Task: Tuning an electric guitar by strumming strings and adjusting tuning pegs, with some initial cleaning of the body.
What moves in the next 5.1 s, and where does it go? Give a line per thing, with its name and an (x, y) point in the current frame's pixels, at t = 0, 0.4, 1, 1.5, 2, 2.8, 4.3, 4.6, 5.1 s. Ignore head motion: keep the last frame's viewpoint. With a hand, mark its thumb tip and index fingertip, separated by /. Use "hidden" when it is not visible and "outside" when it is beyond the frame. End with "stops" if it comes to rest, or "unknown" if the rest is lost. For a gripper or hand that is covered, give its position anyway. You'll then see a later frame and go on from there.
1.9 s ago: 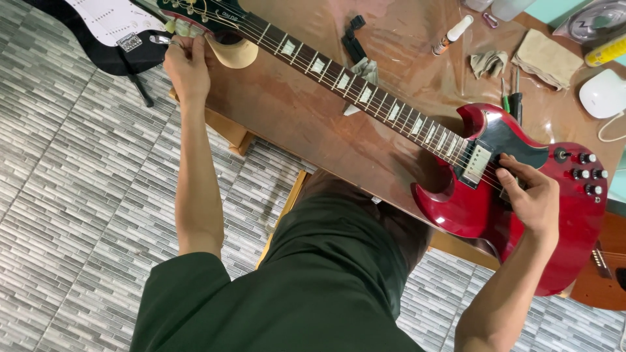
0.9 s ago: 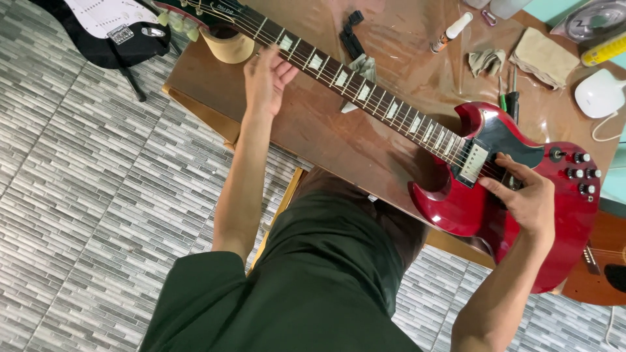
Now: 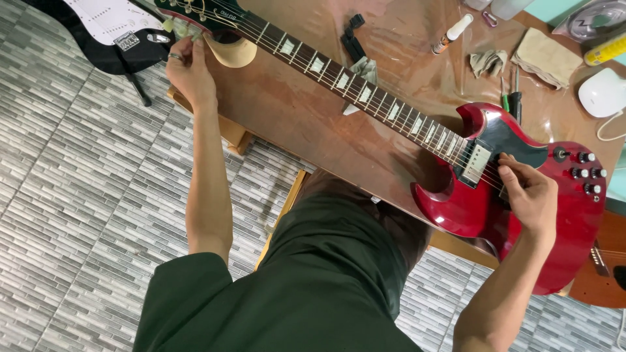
left hand: (196, 40)/(196, 36) (197, 43)/(198, 40) (286, 56)/(280, 45) (270, 46)/(272, 47) (264, 45)/(262, 46) (282, 54)/(271, 42) (195, 38)/(201, 52) (200, 41)/(196, 48) (196, 38)/(197, 57)
right hand: (501, 169)/(503, 159) (503, 167)/(503, 159) (486, 185)/(501, 161) (490, 178)/(500, 161) (508, 168)/(504, 159) (488, 179)/(493, 160) (483, 183)/(492, 159) (487, 177)/(492, 162) (488, 173)/(493, 162)

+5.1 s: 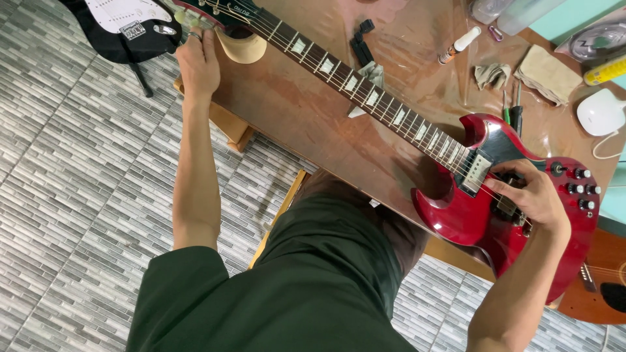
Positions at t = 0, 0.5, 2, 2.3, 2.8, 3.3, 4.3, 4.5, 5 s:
left hand: (207, 31)/(207, 50) (206, 30)/(204, 53) (324, 73)/(316, 73) (326, 74)/(318, 72) (230, 65)/(227, 57) (196, 28)/(194, 26) (196, 31)/(193, 17) (191, 28)/(192, 13) (193, 28)/(192, 25)

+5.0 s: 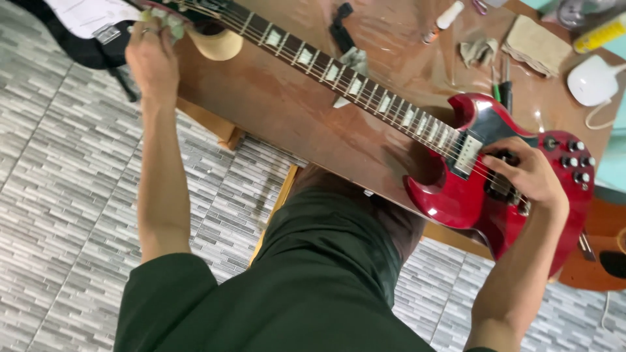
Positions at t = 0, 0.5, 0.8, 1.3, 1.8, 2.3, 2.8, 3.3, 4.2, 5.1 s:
left hand: (163, 27)/(162, 25) (162, 24)/(166, 31) (163, 23)/(167, 29) (160, 18)/(169, 48) (163, 15)/(171, 27) (157, 15)/(164, 35) (152, 25)/(157, 20) (159, 19)/(164, 45) (156, 15)/(169, 42) (154, 16)/(166, 38)

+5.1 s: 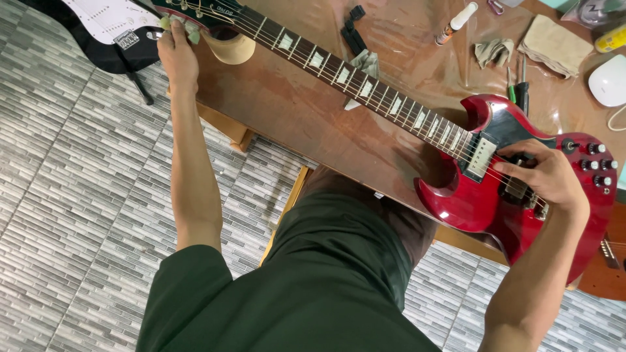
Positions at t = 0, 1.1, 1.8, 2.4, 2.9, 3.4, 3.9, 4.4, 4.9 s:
left hand: (172, 22)/(183, 43) (315, 69)/(300, 69) (314, 71)/(303, 64) (170, 23)/(178, 45) (176, 30)/(173, 24) (180, 31)/(178, 38) (189, 51)/(194, 60) (313, 71)/(296, 60) (308, 71)/(288, 64)

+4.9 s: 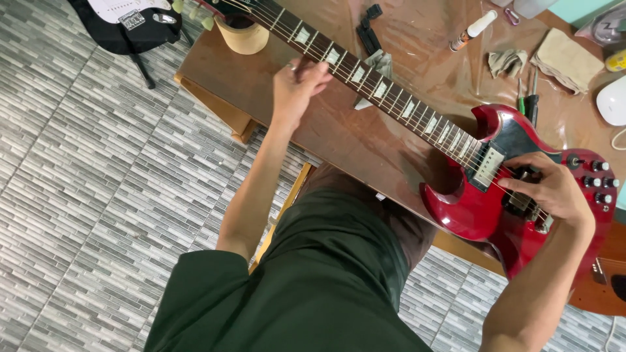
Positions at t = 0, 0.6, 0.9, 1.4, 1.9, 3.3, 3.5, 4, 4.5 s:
left hand: (325, 65)/(303, 57) (192, 15)/(195, 10) (190, 12)/(197, 20) (191, 10)/(187, 32) (192, 9)/(195, 35) (299, 61)/(295, 57) (203, 38)/(187, 25) (189, 7)/(189, 31) (186, 2)/(196, 23)
right hand: (498, 183)/(506, 169) (506, 173)/(507, 169) (506, 173)/(506, 169) (507, 172)/(505, 169) (506, 172)/(505, 169) (501, 182)/(506, 167) (504, 179)/(505, 167) (506, 173)/(506, 168) (507, 172)/(504, 166)

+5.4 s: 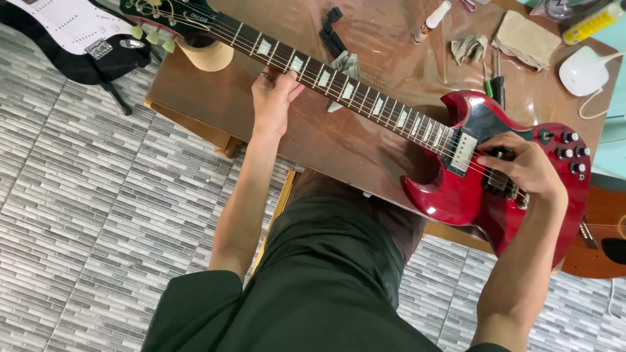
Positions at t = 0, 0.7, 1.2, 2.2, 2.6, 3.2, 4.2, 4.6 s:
left hand: (294, 71)/(279, 92) (293, 71)/(280, 83) (294, 71)/(280, 81) (207, 76)/(206, 70) (144, 32)/(158, 46) (146, 30)/(159, 44) (290, 75)/(266, 68) (295, 72)/(266, 64)
right hand: (479, 161)/(480, 150) (480, 161)/(480, 150) (479, 163)/(478, 151) (478, 164)/(482, 150) (476, 164)/(479, 151) (480, 157)/(479, 152) (474, 174)/(478, 151) (477, 166)/(478, 152)

